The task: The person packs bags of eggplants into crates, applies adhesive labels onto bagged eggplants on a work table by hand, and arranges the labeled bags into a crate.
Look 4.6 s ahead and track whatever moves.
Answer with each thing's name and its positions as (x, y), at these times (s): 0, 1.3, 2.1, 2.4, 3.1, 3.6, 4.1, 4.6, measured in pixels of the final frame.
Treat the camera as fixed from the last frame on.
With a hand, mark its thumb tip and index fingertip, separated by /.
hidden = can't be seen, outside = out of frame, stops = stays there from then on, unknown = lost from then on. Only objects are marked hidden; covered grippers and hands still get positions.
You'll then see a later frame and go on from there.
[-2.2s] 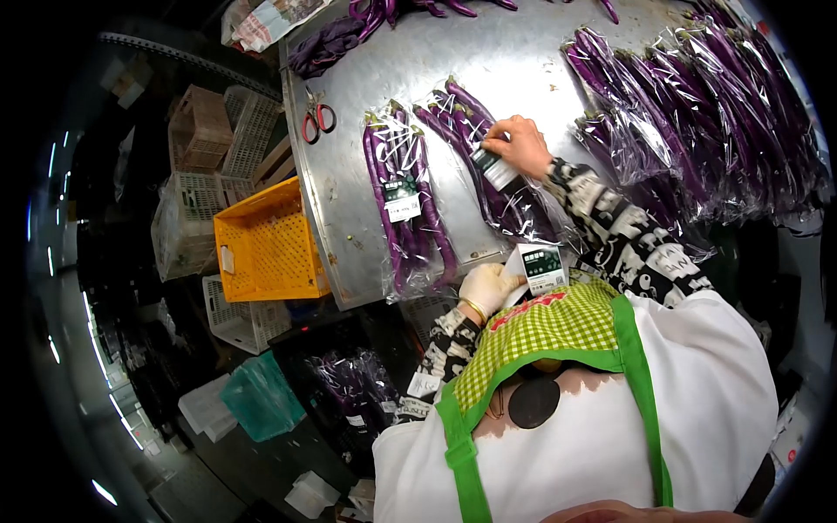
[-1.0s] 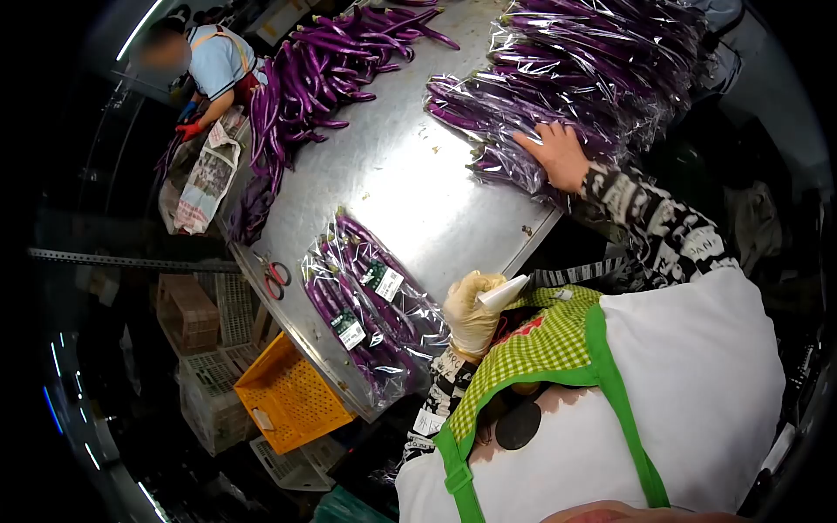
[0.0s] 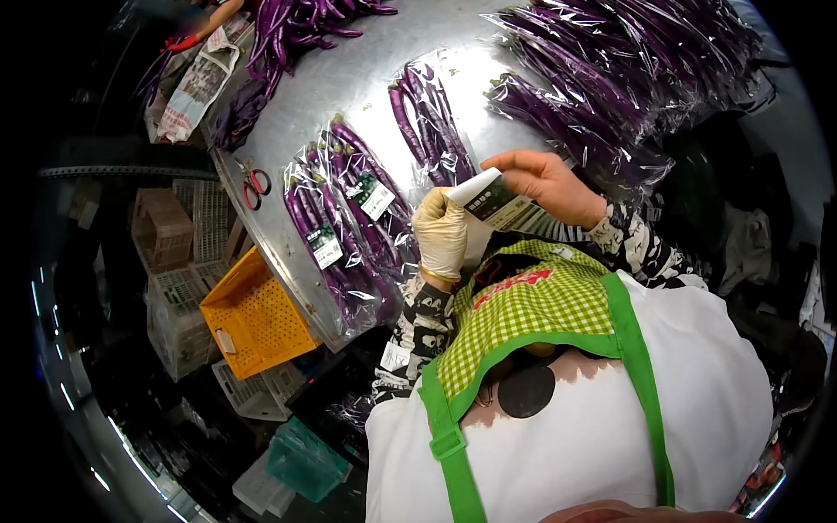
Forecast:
bag of eggplants: (434, 131) (397, 156) stops
bag of eggplants: (575, 133) (575, 133) (485, 111) (460, 126) (460, 126) (426, 163) (436, 155) (436, 155)
bag of eggplants: hidden hidden hidden hidden hidden (591, 70) (575, 63) (520, 109)
strip of adhesive labels: (484, 199) (528, 261) (549, 214) (499, 197) (505, 200) (532, 226) (571, 210) (542, 192)
left hand: (461, 188)/(464, 202) (511, 250)/(510, 229) (540, 203)/(542, 185) (476, 181)/(478, 181) (514, 216)/(499, 230) (539, 216)/(529, 218) (552, 191)/(551, 183) (524, 179)/(515, 184)
right hand: (501, 179)/(486, 171) (390, 164)/(398, 123) (485, 131)/(498, 98) (496, 129)/(485, 133) (475, 126)/(476, 126) (417, 155)/(419, 125) (595, 88)/(596, 75) (539, 145)/(533, 142)

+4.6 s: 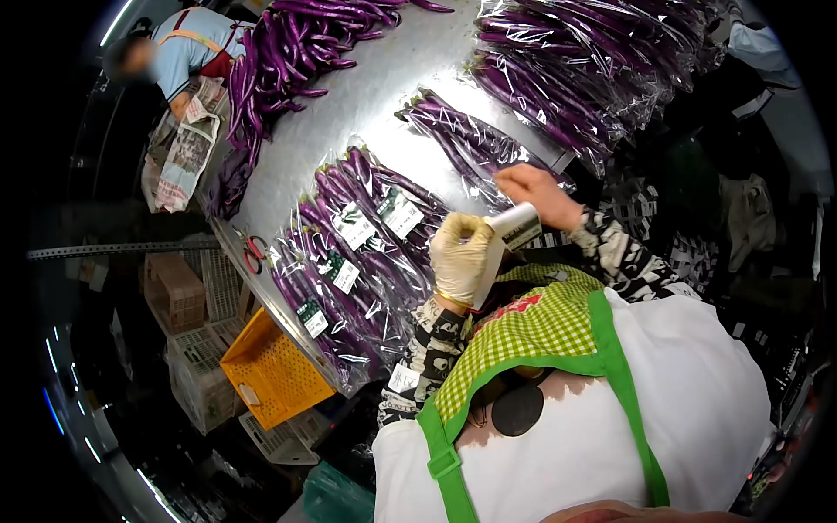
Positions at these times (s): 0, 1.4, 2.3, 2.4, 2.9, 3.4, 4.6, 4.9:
bag of eggplants: (477, 150) (480, 158) (406, 215) stops
bag of eggplants: hidden hidden (538, 106) (538, 106) (500, 145) (497, 153) (494, 164) (539, 203)
strip of adhesive labels: (507, 233) (521, 249) (520, 264) (515, 256) (540, 241) (500, 242) (509, 280) (458, 280)
green and white label: hidden hidden hidden hidden hidden (509, 222) (491, 161) (559, 182)
left hand: (487, 223)/(480, 230) (492, 263)/(482, 267) (528, 260)/(515, 258) (520, 255)/(504, 256) (526, 238)/(528, 228) (488, 213)/(491, 226) (516, 274)/(509, 268) (435, 287)/(430, 258)
right hand: (500, 183)/(497, 179) (466, 134)/(476, 109) (372, 183)/(389, 136) (463, 139)/(475, 89) (518, 191)/(510, 150) (512, 216)/(502, 196) (492, 175)/(499, 153) (565, 226)/(546, 187)

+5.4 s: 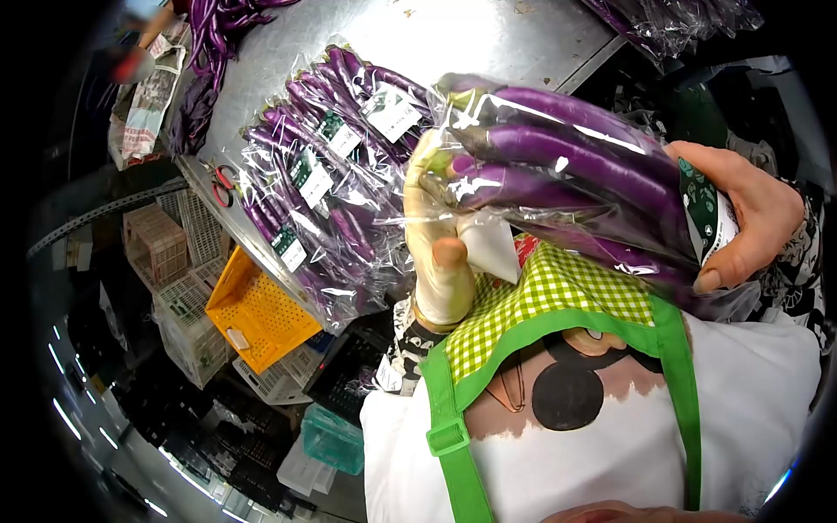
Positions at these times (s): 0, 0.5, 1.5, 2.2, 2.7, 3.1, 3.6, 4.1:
bag of eggplants: (588, 183) (621, 226) (620, 216) (623, 206) (625, 209) (629, 152) outside outside
strip of adhesive labels: (489, 248) (498, 259) (496, 256) (501, 257) (493, 247) (484, 195) (545, 91) (560, 62)
green and white label: (704, 212) (691, 226) (687, 242) (686, 242) (671, 227) (671, 169) outside outside
left hand: (452, 250)/(430, 145) (467, 187)/(467, 175) (435, 181)/(461, 160) (494, 210)/(465, 135) (476, 185)/(460, 132) (425, 122)/(416, 93) outside outside
right hand: (701, 294)/(646, 188) (669, 216)/(631, 208) (668, 259)/(651, 196) (672, 260)/(656, 153) (656, 238)/(640, 148) (666, 167)/(651, 70) outside outside

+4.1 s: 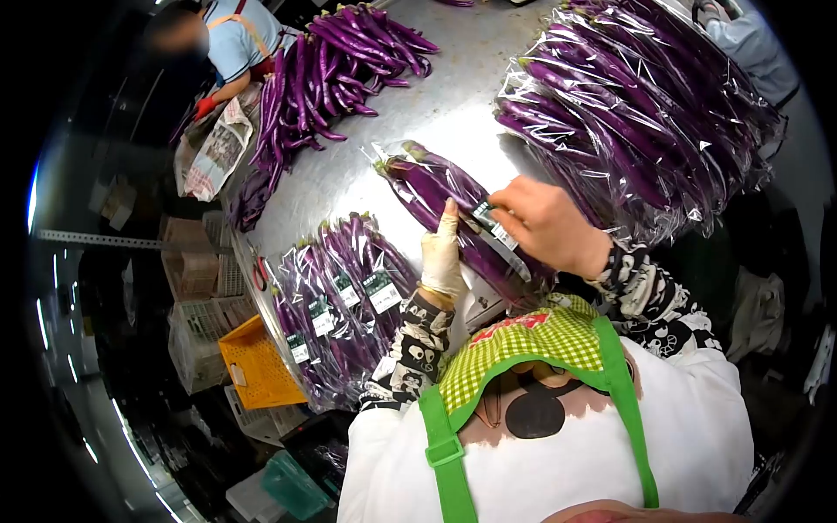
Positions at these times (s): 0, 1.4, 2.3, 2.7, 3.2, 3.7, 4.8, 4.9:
bag of eggplants: (464, 220) (447, 223) (457, 226) (457, 222) (483, 217) (469, 223) (459, 225) (462, 217)
strip of adhesive labels: (476, 307) (472, 292) (465, 293) (457, 291) (468, 287) (471, 287) (457, 307) (458, 305)
green and white label: (494, 225) (474, 225) (491, 243) (483, 255) (490, 258) (485, 251) (404, 332) (395, 331)
left hand: (449, 201)/(467, 209) (451, 222)/(467, 239) (451, 227)/(470, 230) (442, 219)/(466, 224) (471, 206)/(486, 219) (450, 197)/(458, 214) (450, 262)/(444, 267) (439, 259)/(434, 264)
right hand: (500, 214)/(497, 201) (487, 216)/(490, 217) (488, 231)/(477, 232) (481, 244)/(481, 239) (511, 263)/(505, 256) (517, 216)/(508, 216) (453, 231)/(472, 212) (453, 213)/(464, 207)

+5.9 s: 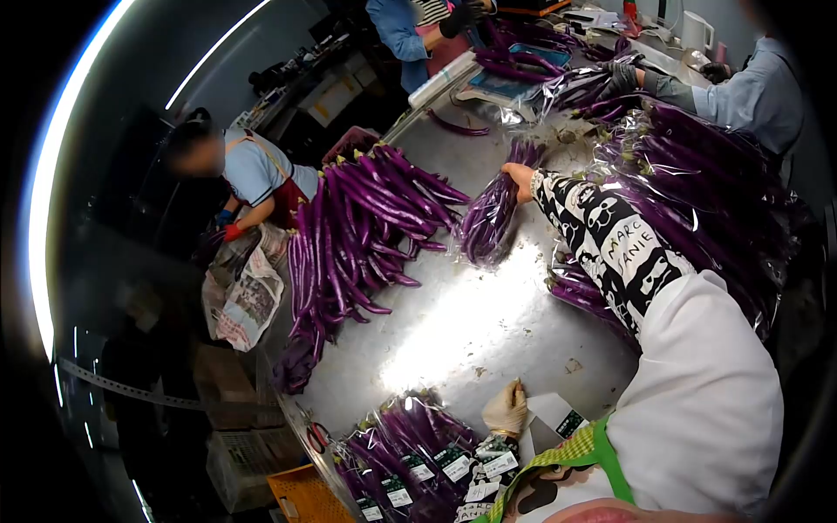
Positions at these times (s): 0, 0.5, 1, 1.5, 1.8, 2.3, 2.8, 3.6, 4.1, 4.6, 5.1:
bag of eggplants: (497, 207) (509, 209) (510, 218) (500, 224) (498, 226) (497, 228) (488, 217) (470, 207) (475, 210) (481, 218) (484, 216)
right hand: (497, 169)/(496, 182) (520, 146)/(524, 141) (519, 152)/(524, 150) (510, 157)/(512, 157) (503, 157)/(505, 158) (490, 153)/(494, 160) (481, 140)/(483, 148) (468, 133)/(474, 140) (470, 138)/(478, 141) (496, 146)/(486, 146) (484, 149)/(489, 151)

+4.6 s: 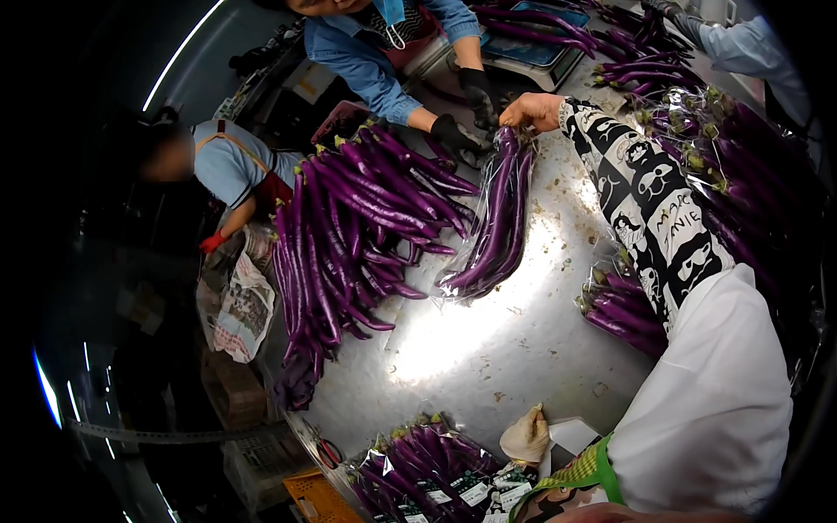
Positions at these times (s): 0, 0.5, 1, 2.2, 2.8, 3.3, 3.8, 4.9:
right hand: (510, 126)/(497, 126) (495, 130)/(501, 132) (493, 125)/(517, 126) (524, 149)/(529, 150) (514, 143)/(524, 148) (511, 145)/(513, 147) (494, 132)/(505, 136) (496, 138)/(495, 130)

